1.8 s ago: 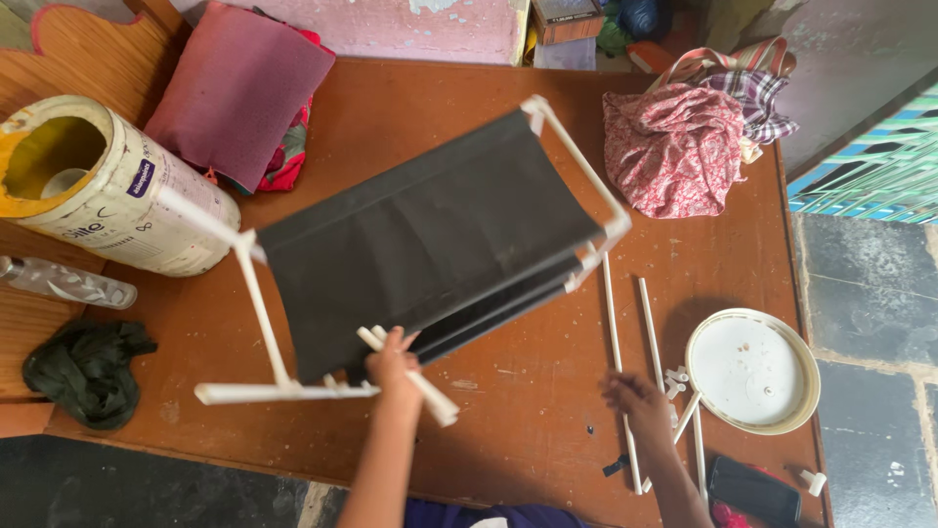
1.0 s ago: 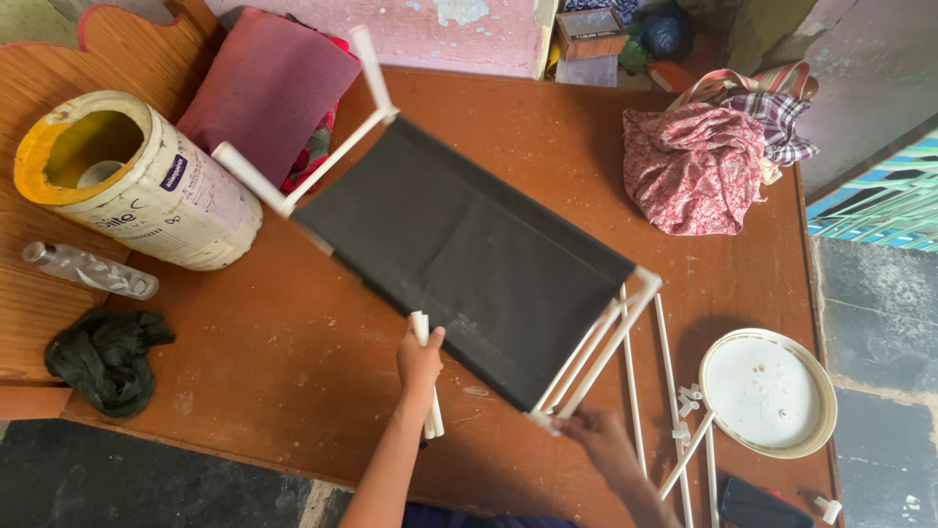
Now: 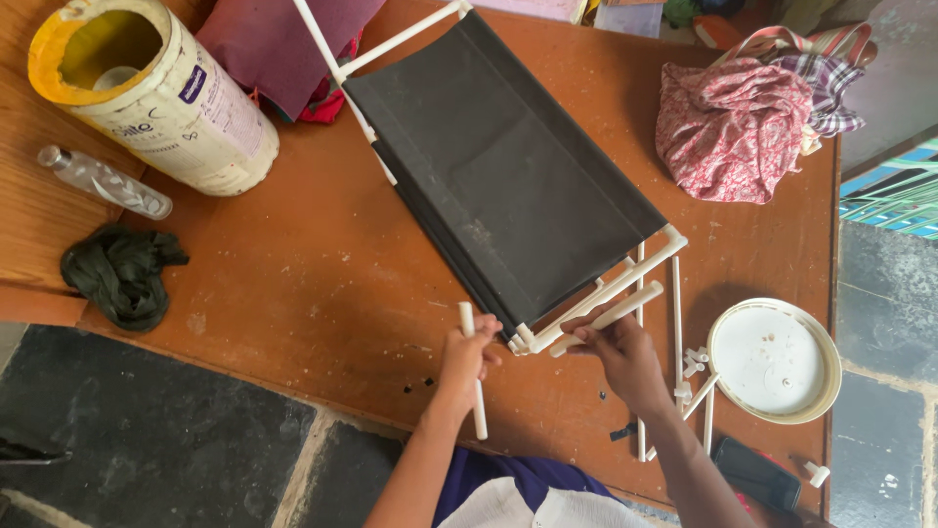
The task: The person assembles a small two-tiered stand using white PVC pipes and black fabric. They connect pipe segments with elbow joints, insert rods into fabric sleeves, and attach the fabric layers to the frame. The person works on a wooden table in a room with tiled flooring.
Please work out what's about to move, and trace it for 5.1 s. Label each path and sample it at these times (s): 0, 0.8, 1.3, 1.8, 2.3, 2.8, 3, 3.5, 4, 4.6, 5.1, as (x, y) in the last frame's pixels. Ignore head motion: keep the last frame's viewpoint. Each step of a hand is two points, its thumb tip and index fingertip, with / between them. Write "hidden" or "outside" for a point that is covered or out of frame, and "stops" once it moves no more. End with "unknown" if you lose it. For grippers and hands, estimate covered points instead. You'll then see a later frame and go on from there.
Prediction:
white pipe rack with black fabric shelves: (506, 176) (510, 177) (509, 173) (511, 172) (504, 164) (488, 170) (488, 170) (489, 167) (495, 166) (483, 178) (466, 167)
short white pipe: (607, 318) (570, 311) (562, 319) (378, 305) stops
short white pipe: (473, 371) (515, 363) (535, 337) (505, 338) (478, 385) (543, 362) (607, 295) (701, 256) (659, 216) (611, 263) (559, 318)
left hand: (491, 323)/(497, 320) (532, 351)/(535, 349) (534, 342)/(537, 344) (510, 321)/(509, 327) (473, 343)/(468, 333) (533, 336)/(536, 327) (570, 298)/(578, 304) (555, 335)/(559, 314) (557, 332)/(567, 318) (566, 341)/(567, 321) (408, 259)/(401, 248)
right hand: (584, 330)/(581, 323) (557, 341)/(554, 339) (546, 356)/(537, 342) (655, 293)/(672, 269) (631, 274)/(631, 266) (553, 377)/(557, 366) (561, 373)/(553, 343) (620, 315)/(625, 303) (599, 319)/(602, 312) (582, 329)/(578, 325) (563, 338)/(574, 330)

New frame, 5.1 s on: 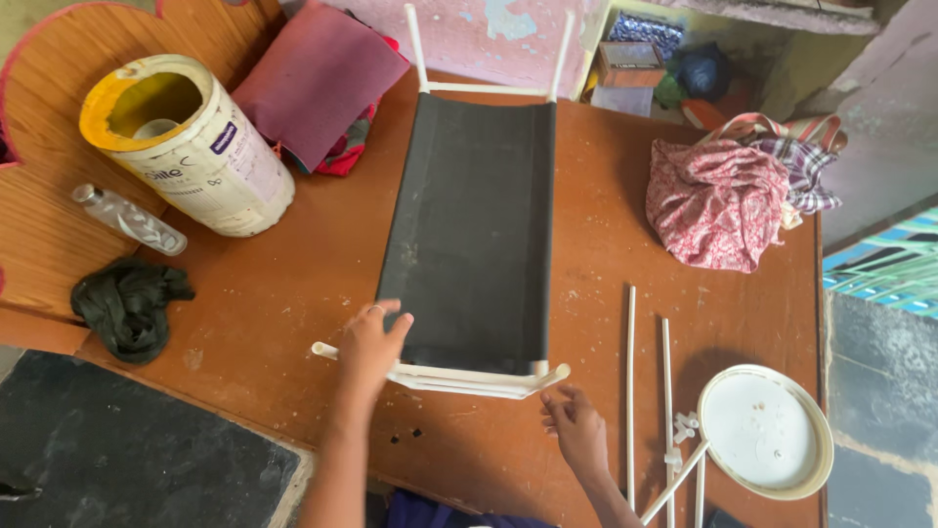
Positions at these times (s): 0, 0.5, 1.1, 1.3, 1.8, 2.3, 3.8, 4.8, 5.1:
white pipe rack with black fabric shelves: (472, 238) (472, 238) (497, 252) (504, 257) (496, 254) (508, 285) stops
short white pipe: (334, 353) (334, 353) (527, 422) (711, 369) stops
left hand: (400, 315)/(394, 304) (238, 328)/(243, 319) (523, 440)/(524, 419) (509, 366)/(509, 328) (527, 332)/(522, 308) (467, 390)/(464, 354) outside outside outside
right hand: (546, 400)/(557, 391) (501, 424)/(528, 382) (610, 366)/(625, 335) (631, 408)/(640, 376) (648, 388)/(645, 378) (595, 387)/(612, 384) outside (328, 465)/(327, 442) (340, 470)/(347, 454)

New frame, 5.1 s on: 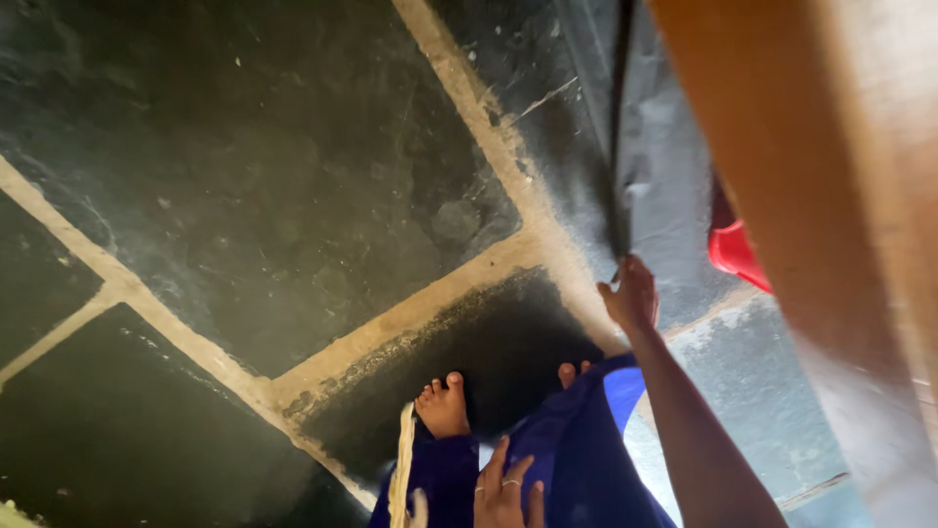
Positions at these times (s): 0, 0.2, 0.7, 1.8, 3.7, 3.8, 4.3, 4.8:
black fabric sheet with sleeves: (638, 147) (597, 167) (515, 405) outside outside outside outside outside
left hand: (536, 486)/(526, 466) (545, 498)/(532, 475) (541, 489)/(538, 463) outside outside outside outside outside
right hand: (598, 285)/(617, 273) (583, 337)/(583, 337) (579, 524)/(566, 501) outside outside outside outside outside

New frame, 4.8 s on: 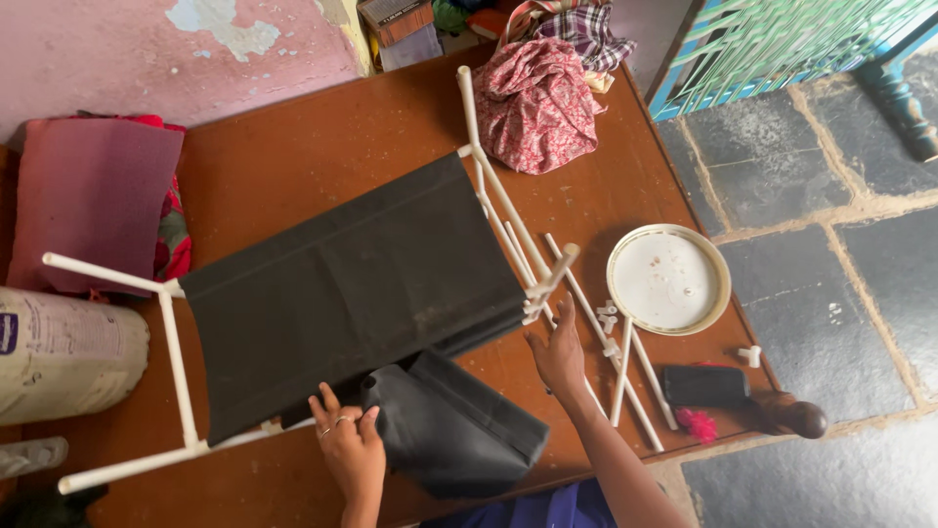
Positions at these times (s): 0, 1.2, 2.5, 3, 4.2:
black fabric sheet with sleeves: (454, 425) (452, 339) (634, 458) (648, 478) (618, 484)
long white rod: (554, 326) (557, 355) (856, 508) (837, 449) (694, 311)
left hand: (377, 409)/(368, 424) (405, 402)/(398, 406) (595, 489)/(585, 487) (609, 505)/(596, 488) (591, 470)/(585, 454)
right hand: (527, 335)/(569, 293) (583, 406)/(589, 408) (770, 511)/(781, 506) (694, 488)/(702, 481) (616, 460)/(613, 441)

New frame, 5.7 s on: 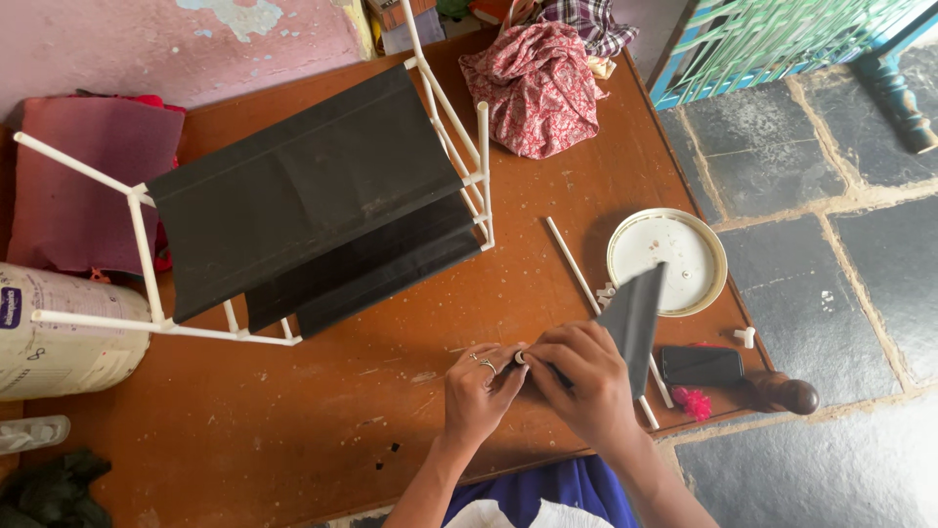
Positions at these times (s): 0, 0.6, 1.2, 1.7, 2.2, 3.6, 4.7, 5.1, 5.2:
black fabric sheet with sleeves: (623, 330) (535, 326) (558, 304) (558, 350) (528, 375) (407, 349) (407, 360) stops
long white rod: (522, 358) (400, 347) (488, 330) (495, 381) (457, 412) (401, 374) stops
long white rod: (601, 320) (601, 320) (602, 324) (600, 324) (591, 325) (691, 259) (692, 266) stops
left hand: (523, 363)/(522, 345) (420, 341)/(420, 333) (513, 316)/(512, 311) (524, 358)/(519, 361) (474, 386)/(473, 381) (484, 335)/(494, 314) (477, 339)/(485, 315) stops
right hand: (531, 357)/(533, 346) (583, 407)/(588, 391) (626, 386)/(629, 389) (593, 324)/(600, 318) (587, 315)/(591, 313) (873, 256)/(829, 252) (879, 270)/(836, 256) (867, 286)/(839, 255) (865, 289)/(838, 254)

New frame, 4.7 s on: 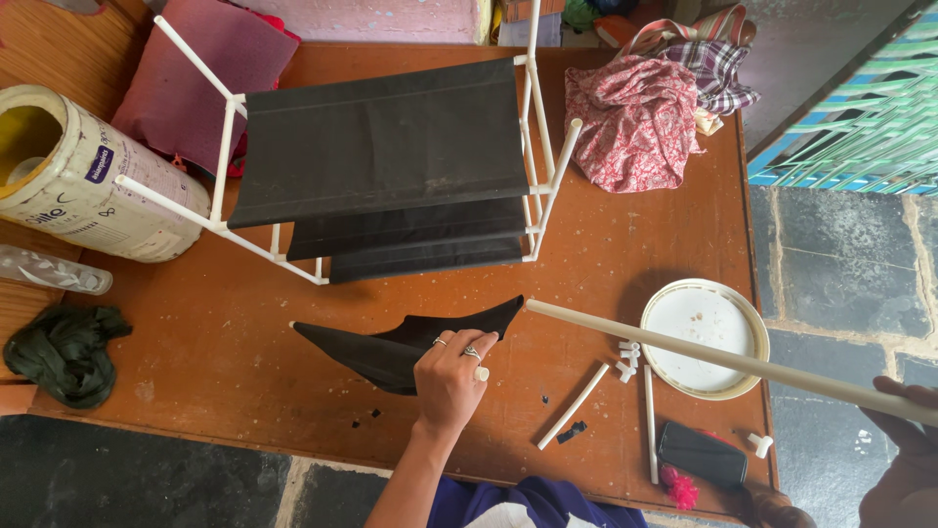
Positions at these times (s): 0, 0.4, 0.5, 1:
right hand: outside/(908, 417) (935, 469)/(912, 418) (931, 471)/(912, 418) (934, 464)/(902, 415)

